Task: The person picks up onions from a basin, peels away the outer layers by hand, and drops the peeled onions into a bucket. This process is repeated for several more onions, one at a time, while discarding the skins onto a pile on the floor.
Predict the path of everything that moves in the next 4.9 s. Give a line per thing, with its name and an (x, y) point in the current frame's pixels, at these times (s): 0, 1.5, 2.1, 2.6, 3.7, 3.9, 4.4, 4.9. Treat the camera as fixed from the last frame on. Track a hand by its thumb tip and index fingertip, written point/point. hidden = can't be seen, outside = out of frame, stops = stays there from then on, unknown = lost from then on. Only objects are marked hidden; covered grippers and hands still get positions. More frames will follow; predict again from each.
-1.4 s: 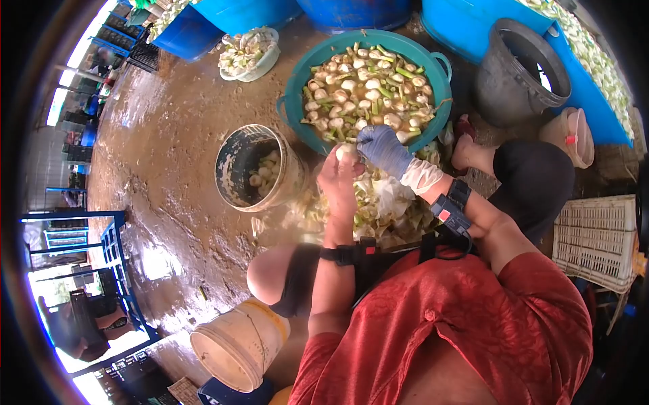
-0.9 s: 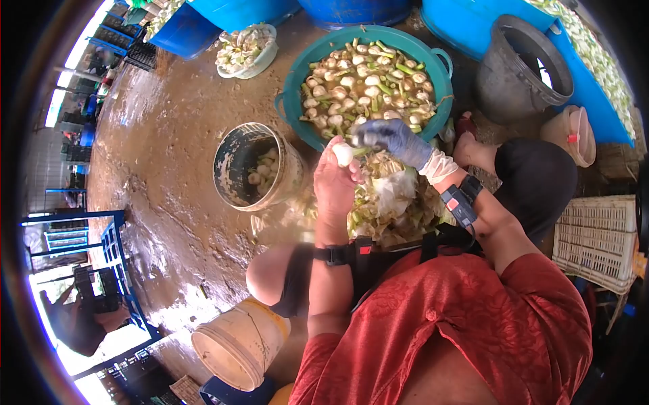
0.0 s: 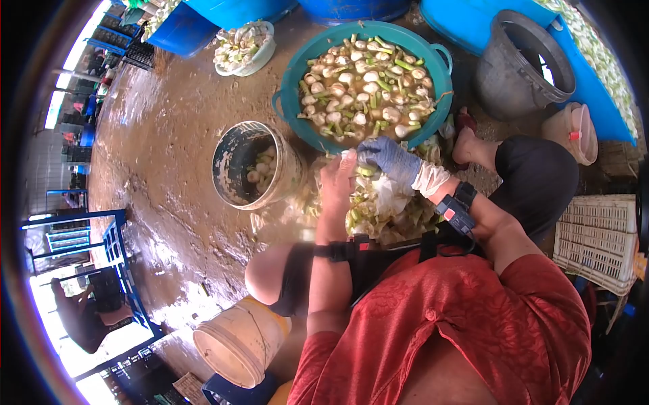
white onion with green stalk: hidden (358, 118) (336, 138) (341, 147) (341, 157) (354, 167) (345, 166) (248, 160)
left hand: (350, 154)/(356, 160) (317, 139)/(321, 136) (337, 144)/(331, 135) (339, 150)/(337, 139) (341, 152)/(342, 146) (362, 169)/(356, 149) (344, 156)/(350, 150) (277, 157)/(297, 146)
right hand: (365, 161)/(357, 158) (352, 116)/(354, 115) (345, 130)/(344, 139) (352, 135)/(353, 138) (354, 155)/(351, 149) (364, 168)/(363, 164) (360, 160)/(353, 135) (347, 154)/(345, 145)

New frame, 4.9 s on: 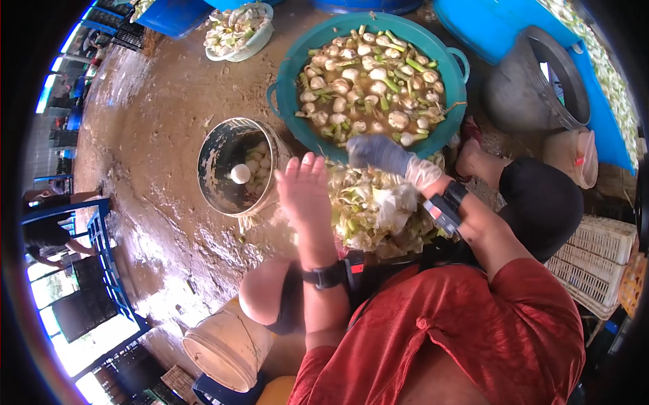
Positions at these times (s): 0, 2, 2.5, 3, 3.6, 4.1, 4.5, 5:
white onion with green stalk: hidden (335, 171) (344, 170) (349, 174) (349, 173) (258, 163) hidden hidden
left hand: (275, 172)/(298, 158) (324, 172)/(327, 156) (341, 171)/(346, 163) (347, 171)/(352, 159) (355, 175)/(349, 163) (276, 180)/(287, 158) (297, 163)/(304, 154) (316, 156)/(319, 153)
right hand: (352, 166)/(349, 154) (377, 138)/(375, 134) (358, 174)/(353, 166) (362, 173)/(358, 167) (364, 165)/(366, 163) (355, 176)/(350, 166) (341, 128)/(354, 116) (342, 149)/(336, 118)

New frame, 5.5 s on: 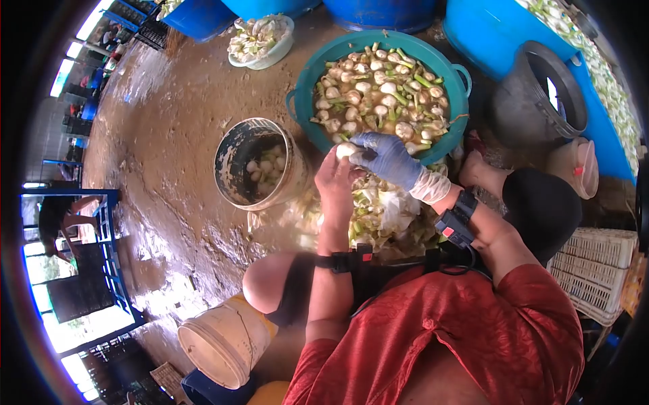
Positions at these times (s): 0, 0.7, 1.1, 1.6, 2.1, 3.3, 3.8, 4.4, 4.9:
white onion with green stalk: (347, 152) (349, 157) (359, 162) (353, 160) (359, 169) (278, 166) hidden hidden hidden
white onion with green stalk: hidden hidden hidden hidden hidden hidden hidden (333, 149) (346, 160)
left hand: (345, 156)/(346, 145) (349, 163)/(345, 150) (356, 165)/(355, 153) (342, 159)/(345, 146) (363, 174)/(355, 156) (269, 173)/(290, 150) (307, 156)/(310, 150) (329, 154)/(327, 143) (356, 167)/(341, 154)
right hand: (354, 159)/(352, 141) (360, 154)/(357, 149) (370, 147)/(368, 149) (368, 153)/(360, 143) (371, 171)/(372, 171) (358, 153)/(354, 147) (356, 144)/(359, 138) (347, 153)/(342, 140) (359, 155)/(361, 149)

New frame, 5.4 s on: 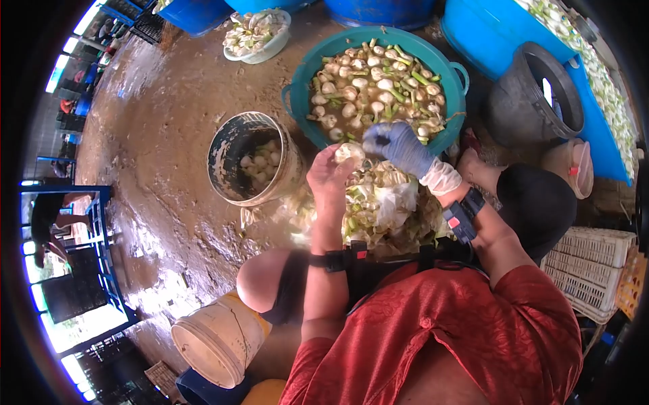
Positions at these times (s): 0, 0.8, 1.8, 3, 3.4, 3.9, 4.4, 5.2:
white onion with green stalk: (349, 155) (348, 156) (353, 157) (356, 162) (353, 165) (358, 165) (356, 166) (358, 174)
left hand: (350, 160)/(344, 147) (352, 163)/(340, 153) (356, 166)/(345, 155) (364, 163)/(357, 159) (355, 173)/(350, 150) (363, 165)/(356, 153) (357, 165)/(350, 145) (357, 163)/(359, 162)
right hand: (367, 141)/(369, 140) (362, 152)/(364, 150) (368, 150)/(370, 149) (367, 163)/(369, 159) (374, 172)/(373, 171) (371, 163)/(367, 158) (370, 169)/(367, 162) (376, 183)/(370, 163)

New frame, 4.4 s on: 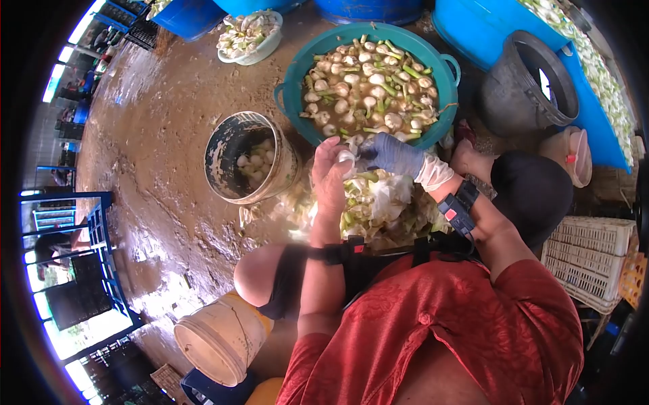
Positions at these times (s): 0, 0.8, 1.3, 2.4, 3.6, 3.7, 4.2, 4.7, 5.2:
white onion with green stalk: (346, 159) (349, 166) (270, 155) hidden hidden hidden hidden hidden hidden
white onion with green stalk: hidden hidden hidden (324, 138) (339, 153) (333, 148) (347, 159) (342, 163) (280, 161)
left hand: (345, 157)/(339, 139) (347, 156)/(350, 155) (254, 169)/(280, 143) (319, 140)/(316, 132) (332, 156)/(329, 139) (330, 150)/(330, 137) (351, 165)/(343, 146) (346, 155)/(349, 160) (267, 164)/(289, 145)
right hand: (360, 161)/(357, 155) (366, 175)/(359, 155) (370, 168)/(364, 157) (337, 143)/(331, 133) (365, 133)/(358, 134) (348, 149)/(345, 143) (361, 163)/(359, 159) (353, 157)/(355, 155) (376, 119)/(380, 122)

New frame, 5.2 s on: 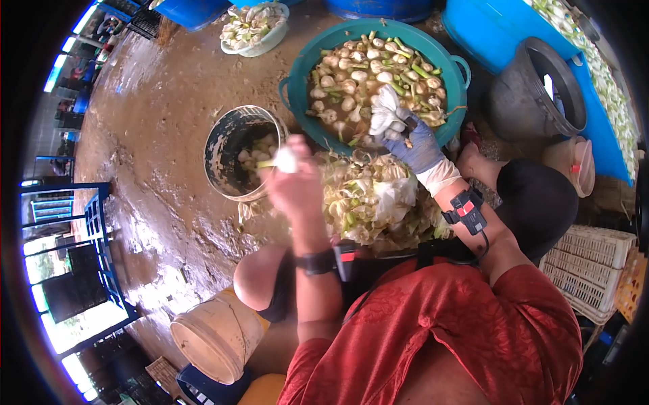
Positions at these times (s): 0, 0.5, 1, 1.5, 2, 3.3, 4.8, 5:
white onion with green stalk: hidden hidden (332, 137) (339, 149) (346, 157) (347, 166) (358, 168) (358, 168)
left hand: (271, 163)/(295, 144) (295, 145)/(304, 137) (320, 139)/(323, 135) (341, 153)/(332, 139) (346, 157)/(346, 147) (330, 162)/(337, 151) (349, 159)/(357, 155) (346, 161)/(355, 152)
right hand: (389, 121)/(393, 125) (353, 129)/(364, 128) (337, 145)/(330, 125) (351, 146)/(352, 141) (361, 148)/(368, 144) (401, 119)/(397, 113) (372, 164)/(365, 160) (372, 171)/(364, 164)

